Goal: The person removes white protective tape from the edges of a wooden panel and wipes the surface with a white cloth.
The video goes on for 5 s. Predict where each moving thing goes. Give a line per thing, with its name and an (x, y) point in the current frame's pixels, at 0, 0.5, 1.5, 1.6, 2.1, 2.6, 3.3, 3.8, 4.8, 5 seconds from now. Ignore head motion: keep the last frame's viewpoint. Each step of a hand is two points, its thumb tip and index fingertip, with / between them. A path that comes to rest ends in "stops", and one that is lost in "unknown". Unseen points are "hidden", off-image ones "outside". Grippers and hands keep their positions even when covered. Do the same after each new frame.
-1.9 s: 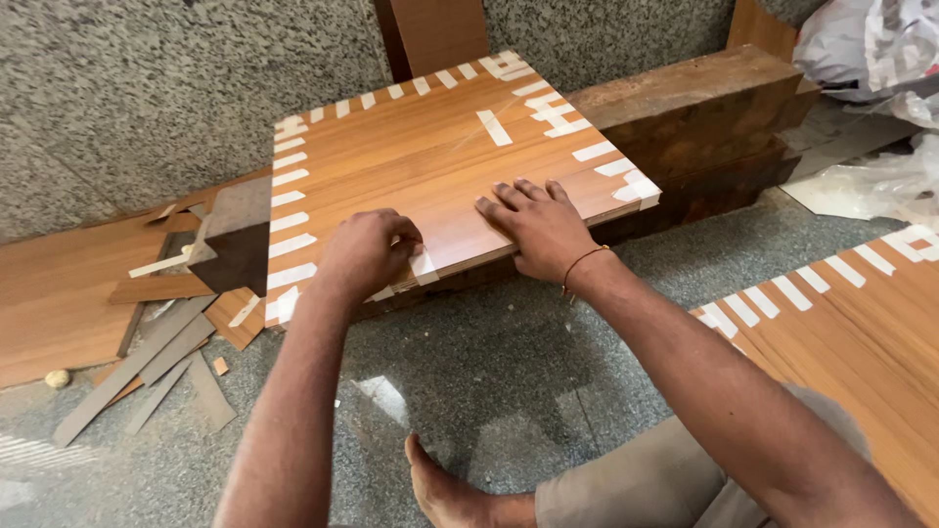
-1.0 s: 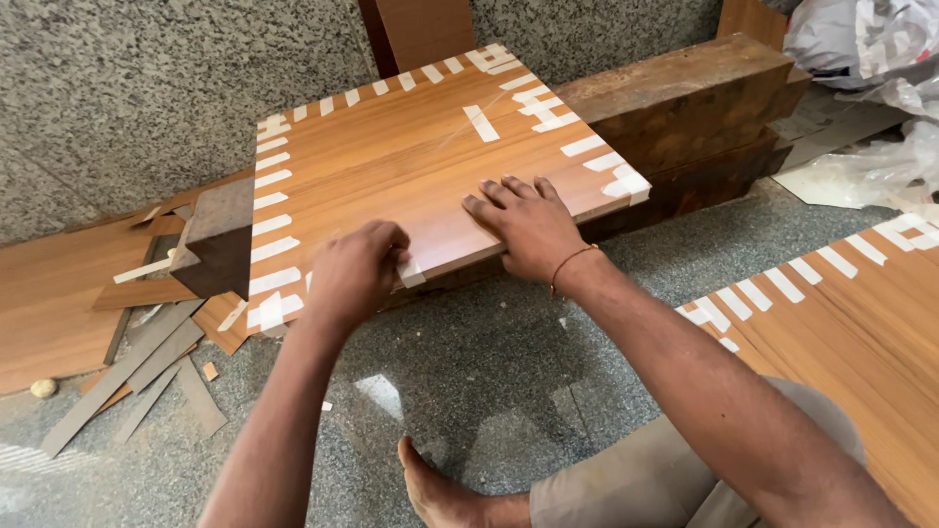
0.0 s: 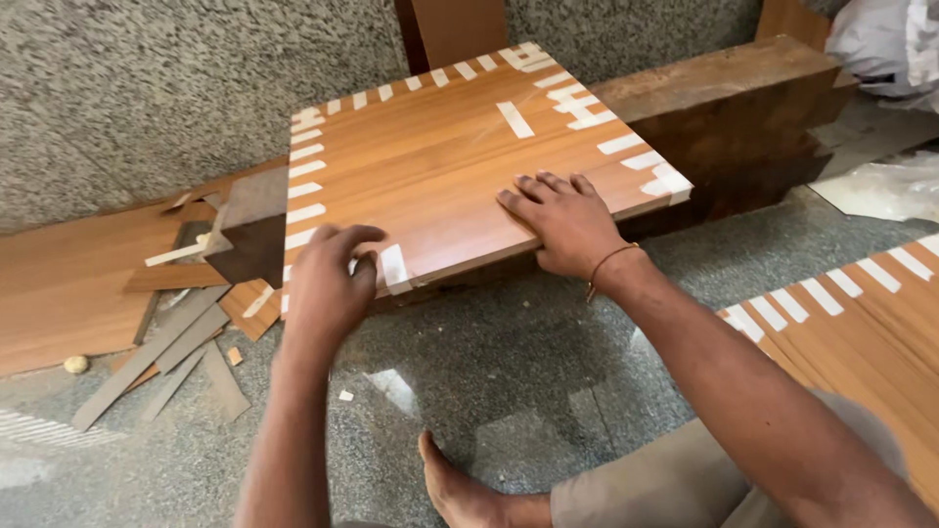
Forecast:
white tape strip: (395, 268) (397, 274) (397, 271) (396, 274) (397, 275) (405, 304) (390, 371) hidden hidden hidden
left hand: (368, 255)/(379, 237) (394, 252)/(391, 249) (388, 244)/(392, 243) (394, 244)/(391, 241) (396, 251)/(393, 253) (386, 321)/(386, 324) (400, 373)/(391, 372) (294, 275)/(306, 242) (356, 253)/(359, 247) (352, 255)/(357, 252)

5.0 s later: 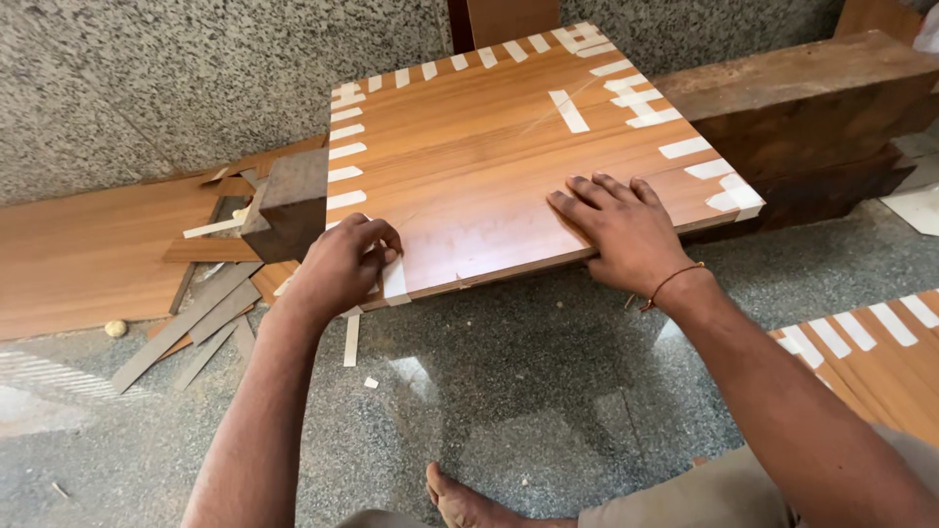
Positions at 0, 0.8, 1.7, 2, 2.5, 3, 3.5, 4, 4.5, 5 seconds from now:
white tape strip: (393, 280) (397, 287) (395, 282) (395, 283) (402, 314) hidden hidden hidden hidden hidden
left hand: (389, 253)/(394, 249) (398, 248)/(390, 247) (388, 260)/(383, 257) (395, 265)/(396, 250) (377, 362)/(408, 345) (482, 376)/(467, 366) (350, 272)/(345, 256) (358, 277)/(348, 269) (355, 276)/(358, 263) (359, 279)/(366, 274)

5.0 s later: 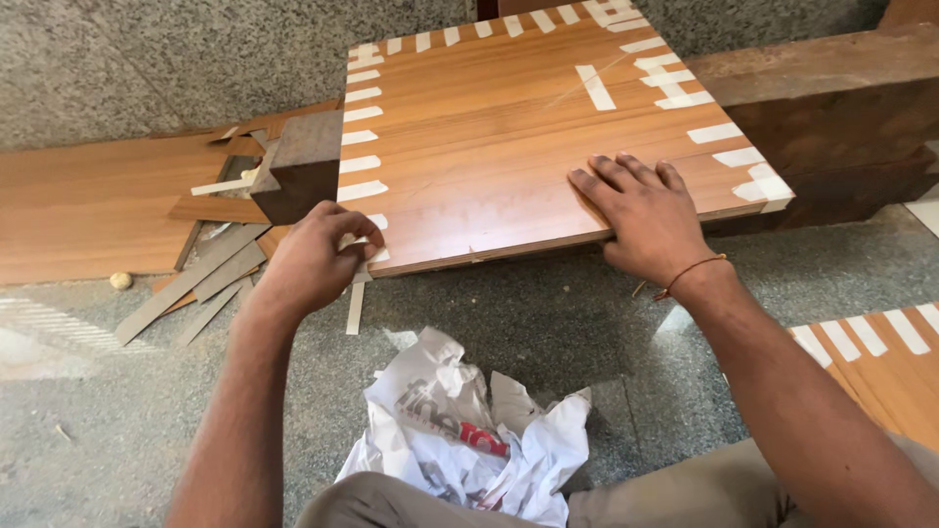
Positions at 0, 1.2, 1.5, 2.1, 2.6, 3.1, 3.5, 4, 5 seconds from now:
white tape strip: hidden (354, 271) (353, 272) (388, 323) hidden hidden hidden hidden hidden
crumpled wad of white tape: hidden hidden hidden hidden (292, 259) (378, 262) (349, 284) (301, 280) (405, 312)
left hand: (369, 251)/(376, 246) (357, 244)/(354, 246) (353, 252)/(353, 245) (385, 364)/(385, 358) (308, 275)/(313, 248) (374, 255)/(375, 253) (374, 257)/(376, 247) (302, 254)/(304, 253) (398, 310)/(418, 309)

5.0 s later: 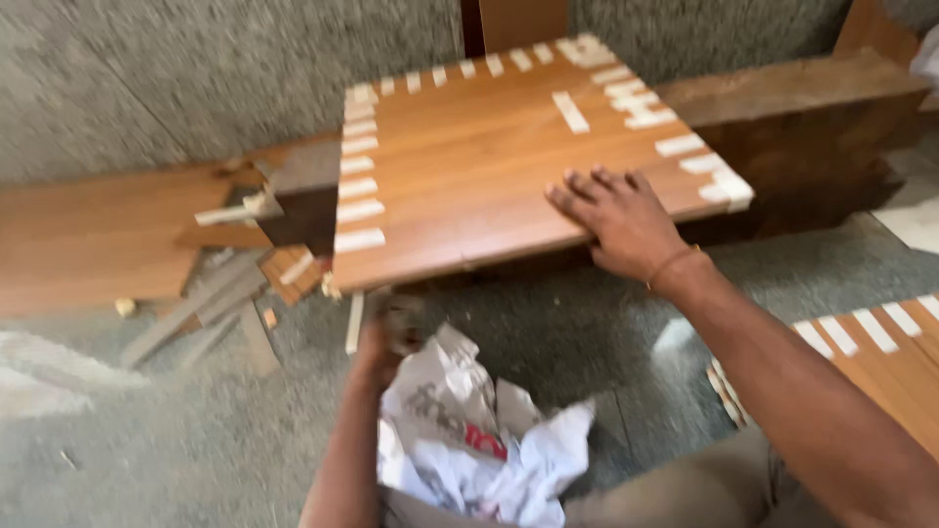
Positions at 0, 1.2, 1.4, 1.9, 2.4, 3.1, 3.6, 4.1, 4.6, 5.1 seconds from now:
square wooden panel with taped edges: (516, 158) (493, 200) (468, 174) (452, 167) (425, 163) (425, 167) (438, 171) (439, 166) (440, 171) (439, 160)
crumpled wad of white tape: (402, 323) (663, 329) (638, 267) (488, 286) (484, 277) (486, 279) (488, 281) (490, 278) (492, 279) (488, 265)
white tape strip: (359, 239) (359, 239) (359, 239) (359, 239) (604, 200) (606, 200) (612, 215) (616, 202) (611, 203) (583, 321)
left hand: (395, 320)/(414, 319) (645, 298)/(605, 286) (623, 227)/(602, 227) (476, 232)/(489, 239) (473, 223)/(492, 234) (473, 226)/(494, 235) (477, 228)/(496, 238) (478, 226)/(496, 233) stops
right hand: (599, 242)/(554, 192) (727, 206)/(701, 218) (694, 212)/(671, 211) (644, 173)/(646, 168) (607, 178)/(613, 183) (614, 172)/(619, 170) (614, 180)/(623, 181) (615, 176)/(619, 171) (619, 194)/(631, 193) (578, 298)/(581, 296)

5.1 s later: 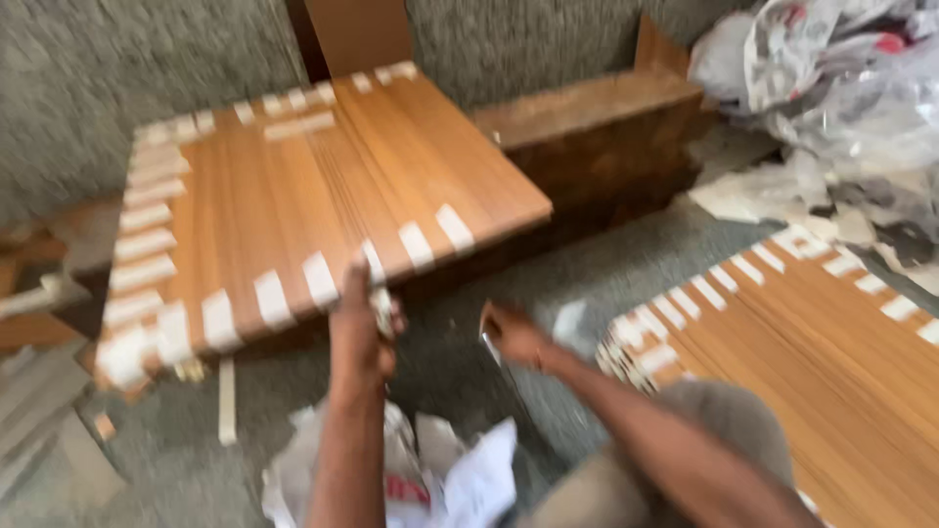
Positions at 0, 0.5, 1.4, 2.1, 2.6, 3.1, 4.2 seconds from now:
white tape strip: (455, 227) (460, 241) (461, 245) (462, 245) (467, 278) hidden hidden
right hand: (481, 325)/(484, 322) (453, 209)/(455, 211) (451, 210)/(450, 216) (457, 222)/(466, 226) (477, 285)/(475, 282) (437, 251)/(446, 236) (413, 236)/(416, 234)

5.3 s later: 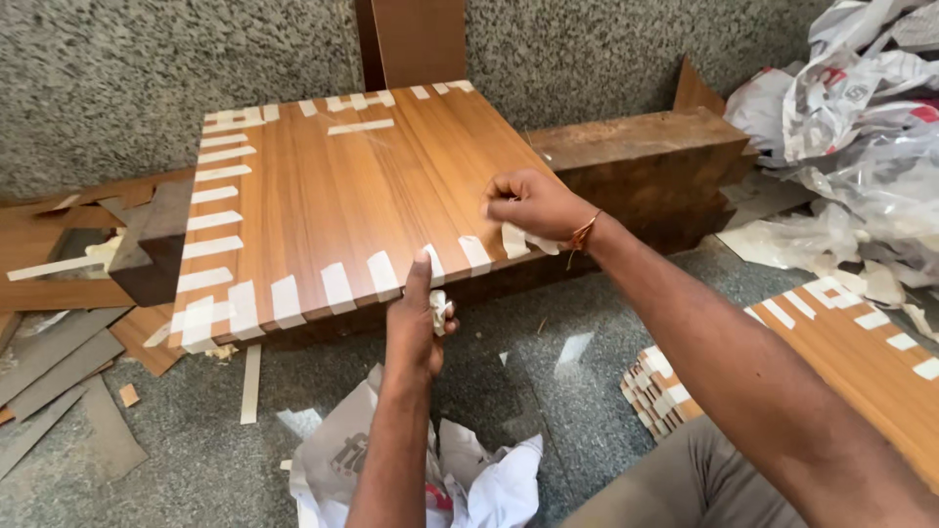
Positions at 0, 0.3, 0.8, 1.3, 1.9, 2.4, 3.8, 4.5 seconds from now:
square wooden panel with taped edges: (367, 198) (373, 199) (369, 196) (374, 196) (413, 203) (431, 202) stops
crumpled wad of white tape: (437, 311) (442, 312) (439, 309) (442, 320) (422, 271) (433, 255) (418, 258) hidden
white tape strip: (475, 254) (475, 257) (482, 300) hidden hidden hidden hidden hidden
crumpled bunch of white tape: (519, 241) (514, 268) (505, 311) (496, 351) (534, 330) (524, 311) stops
white tape strip: (433, 264) (433, 264) (433, 264) (433, 264) (443, 274) (441, 281) (432, 278) (444, 314)
left hand: (422, 261)/(444, 276) (423, 259)/(444, 271) (420, 256)/(444, 272) (469, 293)/(463, 312) (437, 265)/(442, 246) (452, 260)/(449, 259) (439, 264)/(439, 254) (458, 364)/(454, 344)
right hand: (484, 222)/(485, 225) (465, 233)/(473, 229) (494, 325)/(499, 313) (482, 289)/(485, 326) (522, 260)/(512, 298) (530, 250)/(513, 287) (525, 248)/(507, 282) (532, 248)/(515, 279)

